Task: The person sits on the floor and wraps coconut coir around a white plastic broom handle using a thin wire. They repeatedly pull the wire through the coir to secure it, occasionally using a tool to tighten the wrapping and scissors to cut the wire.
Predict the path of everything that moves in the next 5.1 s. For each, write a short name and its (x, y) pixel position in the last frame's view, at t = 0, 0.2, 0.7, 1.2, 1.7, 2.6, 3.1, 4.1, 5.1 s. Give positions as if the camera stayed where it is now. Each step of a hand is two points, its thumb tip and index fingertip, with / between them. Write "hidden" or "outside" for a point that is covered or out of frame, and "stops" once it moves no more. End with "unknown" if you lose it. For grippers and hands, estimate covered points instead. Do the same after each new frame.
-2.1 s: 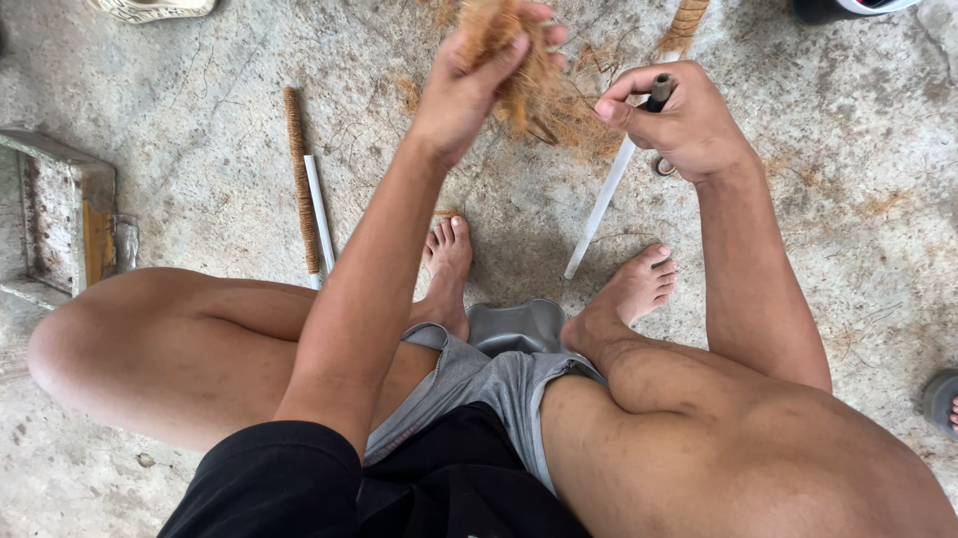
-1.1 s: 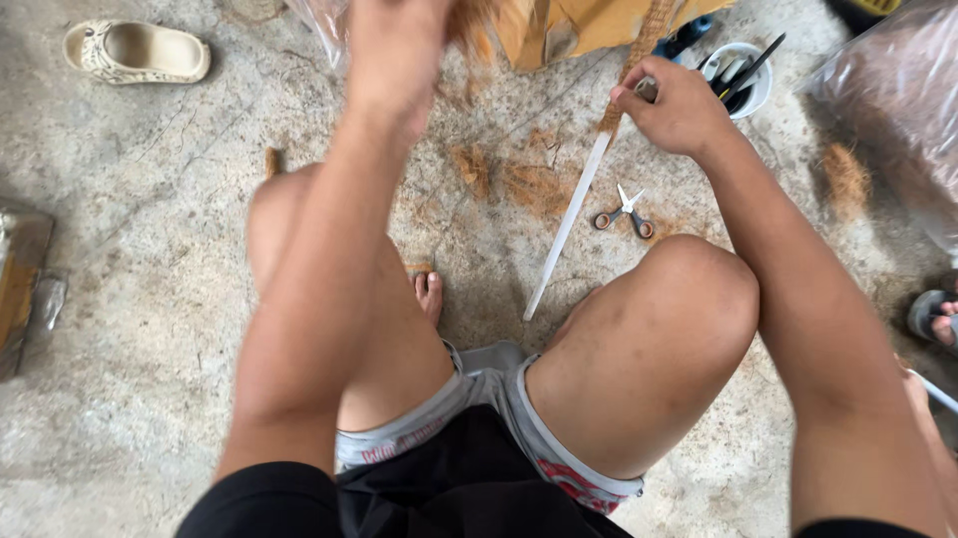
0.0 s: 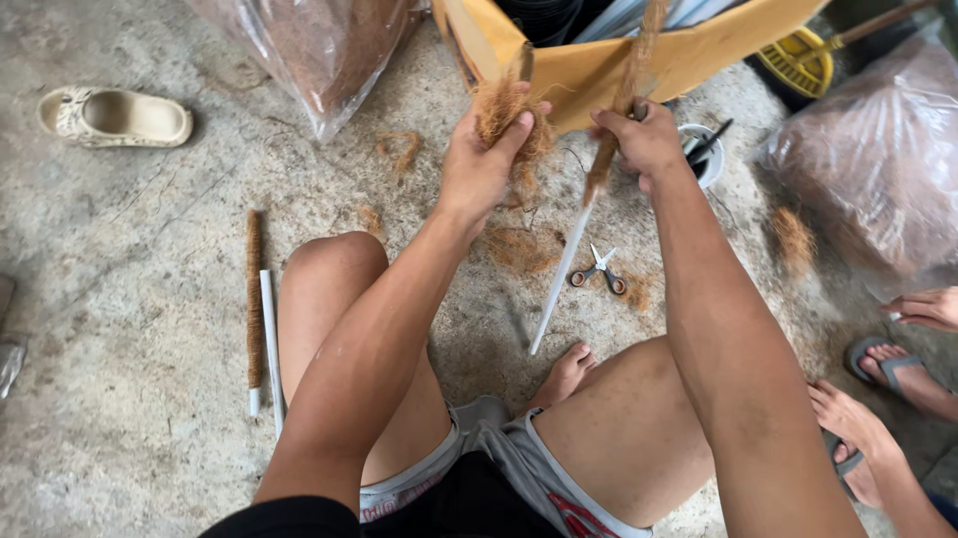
white pole partly wrapped in coir: (617, 123) (619, 134) (606, 142) (615, 144) (690, 128) (594, 143) (588, 149) (607, 140) (609, 145)
tuft of loose coconut coir: (512, 120) (507, 111) (541, 89) (554, 92) (665, 53) (548, 88) (549, 73) (572, 86) (584, 108)
small dark tube wire spool: (638, 111) (640, 113) (626, 127) (641, 122) (741, 87) (628, 106) (626, 114) (653, 91) (652, 111)
left hand: (525, 117)/(525, 86) (524, 114)/(518, 77) (567, 97)/(571, 59) (535, 69)/(549, 75) (427, 14)/(442, 6) (538, 56)/(560, 61) (553, 59)/(572, 47) (566, 89)/(583, 80) (570, 91)/(591, 84)
right hand: (595, 111)/(603, 118) (585, 118)/(594, 124) (566, 124)/(567, 117) (574, 119)/(577, 111) (667, 68)/(668, 56) (550, 126)/(573, 100) (546, 129)/(551, 119) (568, 103)/(587, 98) (579, 119)/(579, 96)

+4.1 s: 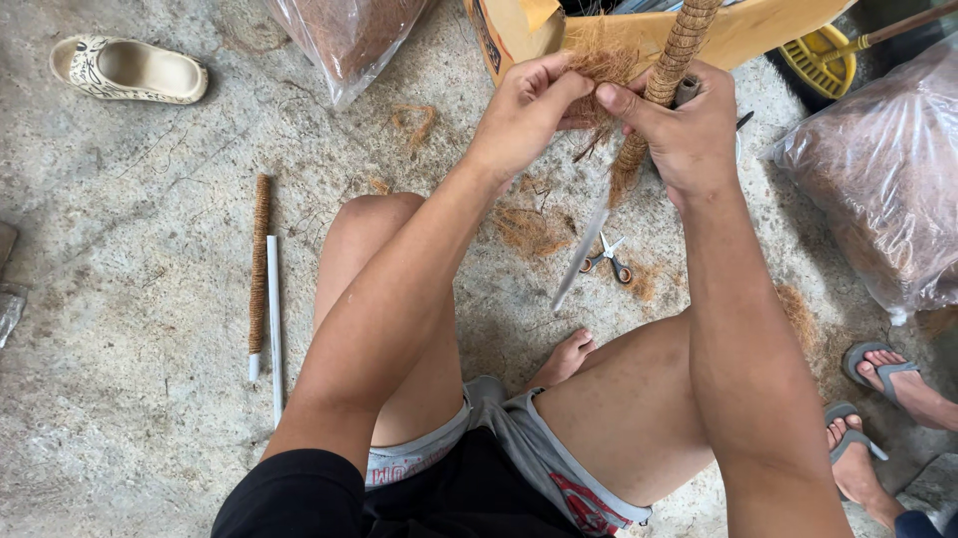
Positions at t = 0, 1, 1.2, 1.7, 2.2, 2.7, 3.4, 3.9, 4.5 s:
white pole partly wrapped in coir: (639, 134) (641, 141) (644, 137) (657, 137) (650, 134) (659, 141) (663, 141) (662, 142) (645, 141)
tuft of loose coconut coir: (602, 78) (613, 101) (605, 101) (597, 90) (614, 94) (613, 99) (593, 82) (601, 82) (600, 86)
small dark tube wire spool: (686, 91) (683, 110) (687, 110) (724, 94) (698, 104) (715, 100) (728, 106) (723, 103) (695, 103)
left hand: (594, 80)/(611, 73) (601, 81)/(621, 78) (605, 94)/(618, 104) (594, 83)/(606, 90) (596, 101)/(612, 101) (594, 98)/(612, 94) (576, 81)/(585, 85) (596, 95)/(609, 78) (600, 106)/(611, 87)
right hand: (599, 94)/(617, 91) (609, 112)/(610, 88) (605, 112)/(613, 94) (644, 85)/(653, 85) (612, 104)/(621, 92) (631, 101)/(646, 87) (653, 85)/(662, 92) (636, 91)/(653, 84) (621, 99)/(637, 96)

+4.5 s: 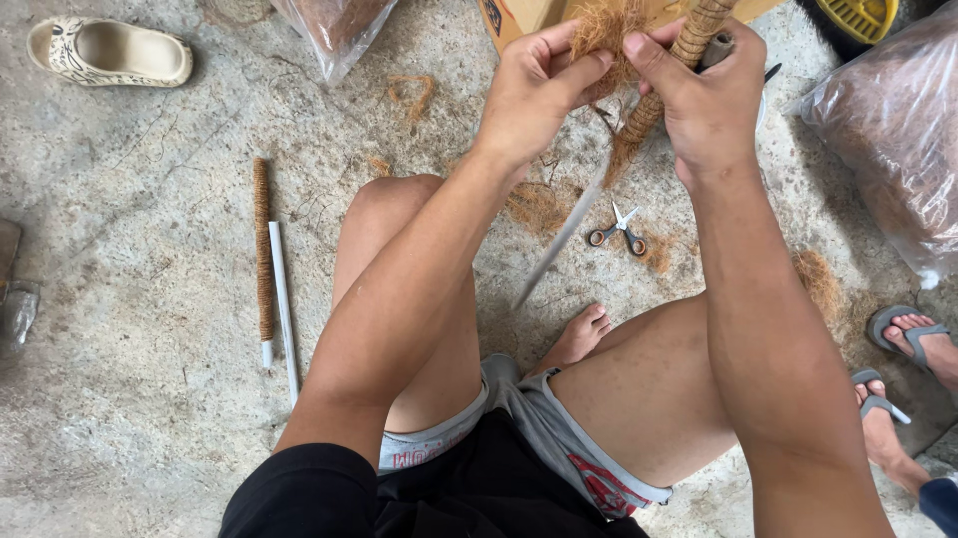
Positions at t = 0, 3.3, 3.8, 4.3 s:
white pole partly wrapped in coir: (659, 96) (783, 201) (745, 156) (688, 129)
tuft of loose coconut coir: (608, 33) (762, 160) (704, 92) (674, 79)
small dark tube wire spool: (717, 48) hidden (805, 127) (733, 118)
left hand: (608, 56)/(620, 33) (558, 136)/(534, 134) (641, 75)/(643, 76) (642, 91)/(645, 76)
right hand: (631, 47)/(650, 43) (802, 159)/(792, 171) (736, 99)/(736, 102) (659, 106)/(662, 91)

